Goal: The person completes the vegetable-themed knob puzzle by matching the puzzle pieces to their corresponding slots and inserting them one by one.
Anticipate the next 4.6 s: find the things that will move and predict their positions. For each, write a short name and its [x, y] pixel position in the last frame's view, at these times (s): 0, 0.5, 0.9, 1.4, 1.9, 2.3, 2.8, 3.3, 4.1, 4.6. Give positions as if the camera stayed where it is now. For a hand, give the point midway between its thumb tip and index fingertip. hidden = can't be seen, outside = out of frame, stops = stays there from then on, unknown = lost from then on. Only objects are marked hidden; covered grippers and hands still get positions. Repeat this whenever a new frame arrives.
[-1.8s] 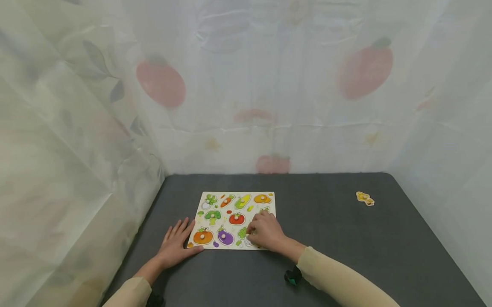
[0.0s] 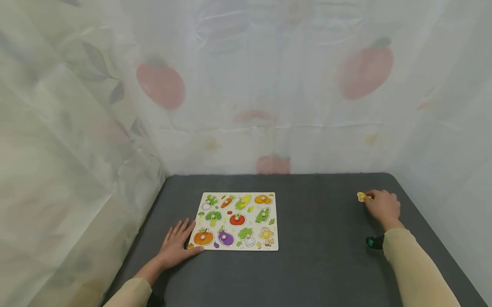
yellow mushroom puzzle piece: [364, 198] [365, 198] [364, 198] [362, 199] [362, 200] [340, 197] [299, 209] [275, 230] [266, 236] hidden
right hand: [364, 197] [365, 198] [365, 200] [363, 201] [361, 201] [338, 197] [295, 210] [269, 231] [261, 238] unknown

